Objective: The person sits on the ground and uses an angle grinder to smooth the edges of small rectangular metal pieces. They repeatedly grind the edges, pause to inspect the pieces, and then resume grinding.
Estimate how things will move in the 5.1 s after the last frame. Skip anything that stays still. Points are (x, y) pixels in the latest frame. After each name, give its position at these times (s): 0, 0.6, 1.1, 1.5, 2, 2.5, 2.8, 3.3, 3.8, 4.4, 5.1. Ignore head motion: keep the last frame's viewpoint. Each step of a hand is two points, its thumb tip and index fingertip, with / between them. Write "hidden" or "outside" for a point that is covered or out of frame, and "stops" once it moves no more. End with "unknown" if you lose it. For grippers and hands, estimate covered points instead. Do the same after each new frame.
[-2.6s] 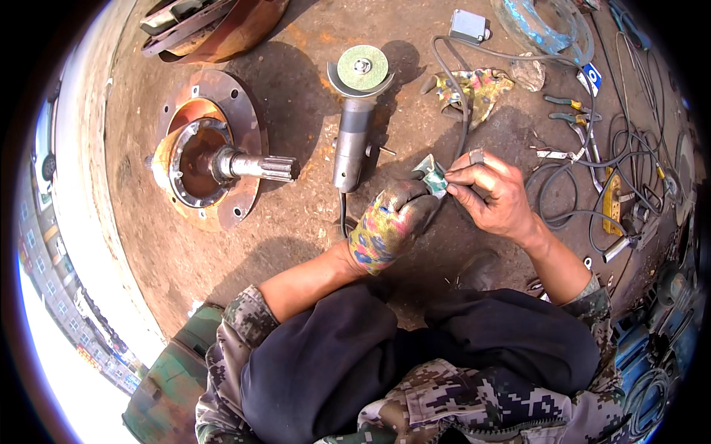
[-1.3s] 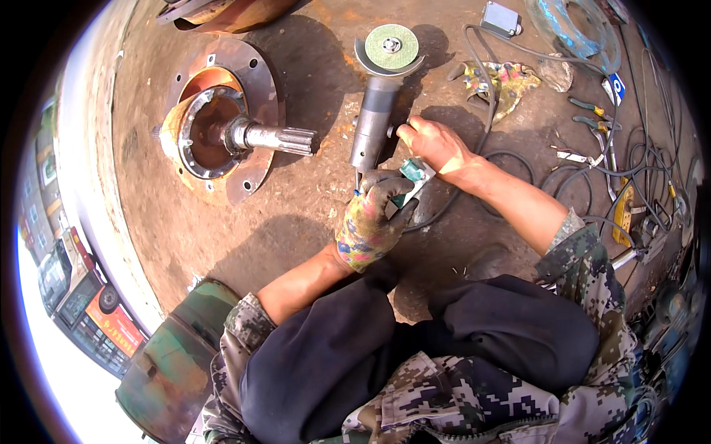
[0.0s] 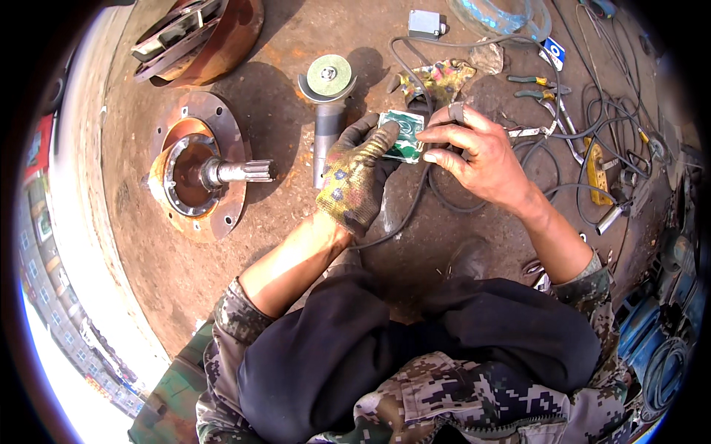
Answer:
green painted metal cover: (402, 135) (439, 92) (461, 98) (462, 104) (463, 111) (465, 113) (469, 113) (472, 120) (436, 149) (417, 178) (410, 201)
left hand: (387, 126)/(385, 120) (412, 74)/(427, 75) (425, 71)/(448, 80) (429, 77)/(448, 85) (435, 85)/(450, 84) (440, 87)/(451, 90) (434, 99)/(434, 106) (445, 105)/(443, 100) (419, 146)/(422, 142) (404, 173)/(407, 171) (395, 183)/(397, 195)
right hand: (429, 157)/(423, 135) (461, 114)/(459, 67) (478, 125)/(483, 79) (477, 129)/(482, 86) (479, 135)/(483, 94) (482, 128)/(483, 94) (485, 130)/(490, 95) (489, 137)/(493, 107) (451, 174)/(454, 135) (438, 175)/(434, 167) (427, 176)/(423, 175)

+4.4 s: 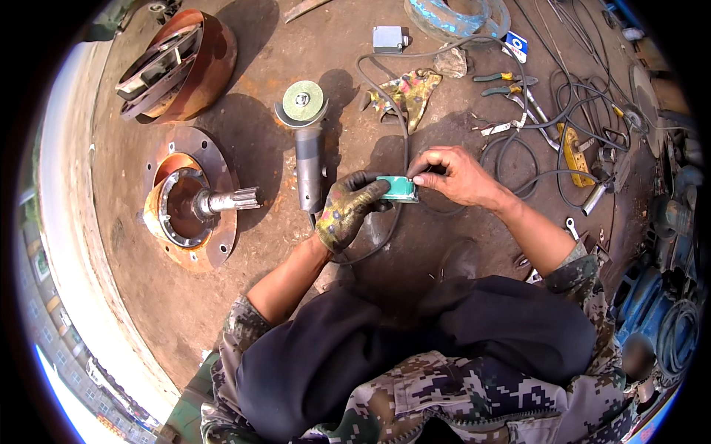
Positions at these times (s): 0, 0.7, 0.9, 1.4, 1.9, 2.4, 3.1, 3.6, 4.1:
green painted metal cover: (397, 189) (394, 212) (392, 215) (389, 225) (391, 206) stops
gray metal cover: (388, 39) (388, 39) (388, 39) (388, 39) (388, 39) (384, 24) outside outside outside
left hand: (384, 185)/(387, 183) (377, 196)/(380, 207) (378, 197)/(387, 206) (381, 209)/(380, 213) (360, 55)/(359, 21) (376, 37)/(372, 15) outside outside (498, 32)/outside
right hand: (416, 183)/(412, 176) (407, 185)/(403, 185) (399, 194)/(392, 198) (408, 181)/(404, 177) (431, 167)/(429, 161) (456, 166)/(454, 162) (497, 8)/(482, 3) (484, 44)/(464, 21) (493, 30)/outside

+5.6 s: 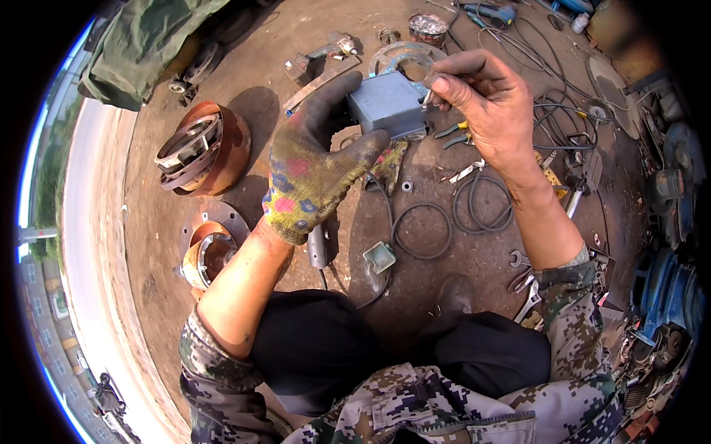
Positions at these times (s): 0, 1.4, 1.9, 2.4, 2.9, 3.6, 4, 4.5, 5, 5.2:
gray metal cover: (388, 107) (367, 241) (373, 257) (372, 235) (370, 219) (367, 181) (370, 155) (386, 142) (387, 148) (374, 138)
small thin screw: (427, 99) hidden (374, 239) stops
left hand: (376, 140)/(355, 78) (352, 241)/(355, 241) (356, 254)/(365, 253) (362, 246)/(353, 229) (358, 229)/(349, 215) (353, 189)/(346, 178) (390, 172)/(352, 147) (380, 168)/(363, 128) (364, 167)/(364, 136) (345, 167)/(337, 138)
right hand: (435, 80)/(434, 68) (384, 246)/(375, 228) (386, 244)/(379, 237) (381, 214)/(383, 208) (385, 213)/(381, 203) (393, 197)/(381, 164) (392, 165)/(400, 140) (421, 131)/(409, 125) (417, 142)/(405, 128) (399, 137)/(394, 118)

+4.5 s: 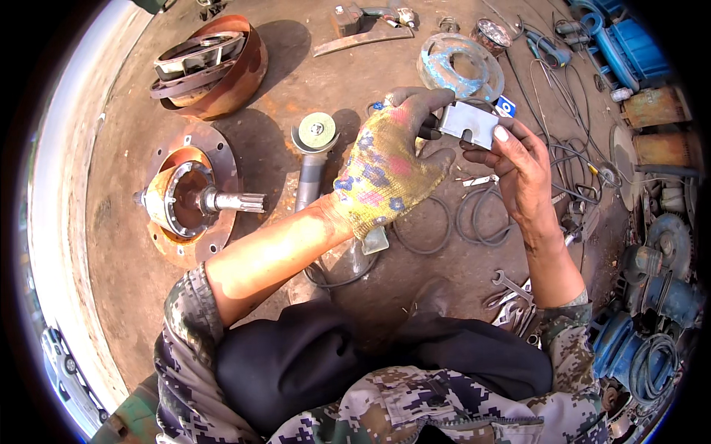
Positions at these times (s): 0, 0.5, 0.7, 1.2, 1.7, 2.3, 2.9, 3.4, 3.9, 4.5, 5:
green painted metal cover: (374, 239) (374, 239) (374, 239) (374, 239) (374, 239) (377, 235) (363, 261) (334, 249) (331, 233) (354, 222) (369, 231)
gray metal cover: (469, 123) (458, 130) (440, 114) (386, 78) (380, 87) stops
small thin screw: (371, 216) (371, 216) (371, 216) (371, 216) (371, 216) (371, 216) (371, 216) (359, 219) (344, 223) (374, 219) hidden
left hand: (446, 147)/(446, 99) (422, 139)/(440, 107) (398, 130)/(399, 96) (308, 275)/(310, 263) (305, 292)/(304, 282) (339, 284)/(338, 275) (358, 272)/(355, 264) (320, 252)/(330, 246) (339, 257)/(342, 240) (336, 220)/(341, 214) (362, 226)/(368, 224)
right hand: (502, 130)/(480, 117) (490, 138)/(472, 118) (466, 124)/(459, 103) (389, 93)/(405, 76) (380, 141)/(384, 130) (394, 227)/(400, 220) (379, 254)/(387, 248) (364, 241)/(364, 234) (355, 225)/(353, 222) (379, 220)/(377, 216) (384, 221)/(380, 210)

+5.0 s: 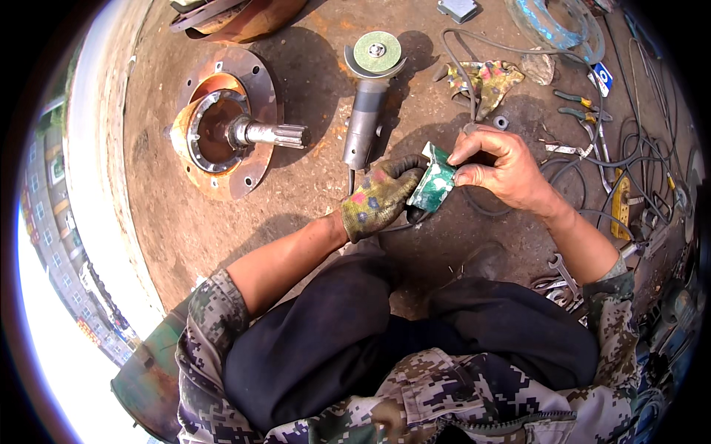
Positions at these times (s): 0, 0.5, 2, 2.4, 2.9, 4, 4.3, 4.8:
green painted metal cover: (433, 180) (435, 186) (401, 176) (400, 160) (411, 152) (473, 171) (493, 156) (491, 157)
small thin screw: hidden hidden (436, 165) (430, 182) (435, 179) hidden hidden hidden
left hand: (427, 173)/(432, 169) (432, 182)/(440, 182) (400, 178)/(411, 179) (400, 177)/(421, 183) (406, 166)/(417, 172) (442, 170)/(464, 187) (473, 182)/(475, 192) (486, 187)/(479, 191)
right hand: (455, 174)/(453, 160) (456, 180)/(457, 170) (447, 173)/(446, 161) (441, 190)/(445, 178) (446, 189)/(449, 177) (475, 206)/(459, 139) (489, 194)/(484, 121) (496, 192)/(481, 118)

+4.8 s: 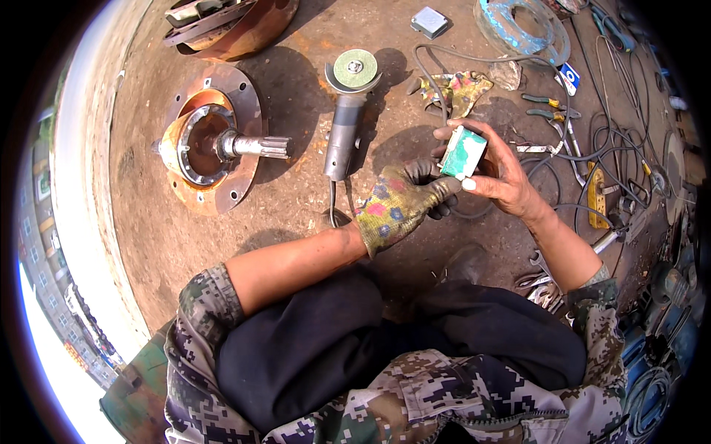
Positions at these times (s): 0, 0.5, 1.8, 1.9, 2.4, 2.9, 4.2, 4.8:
green painted metal cover: (462, 153) (459, 155) (411, 164) (410, 163) (410, 167) (410, 169) (408, 140) hidden
left hand: (460, 183)/(454, 190) (450, 188)/(445, 188) (406, 179)/(406, 179) (404, 179)/(406, 179) (404, 183)/(405, 181) (405, 181)/(406, 182) (414, 168)/(413, 166) (328, 188)/(331, 185)
right hand: (470, 186)/(451, 122) (465, 185)/(449, 125) (428, 182)/(435, 177) (428, 183)/(434, 176) (427, 190)/(433, 179) (429, 192)/(435, 180) (423, 163)/(429, 163) (389, 151)/(390, 142)

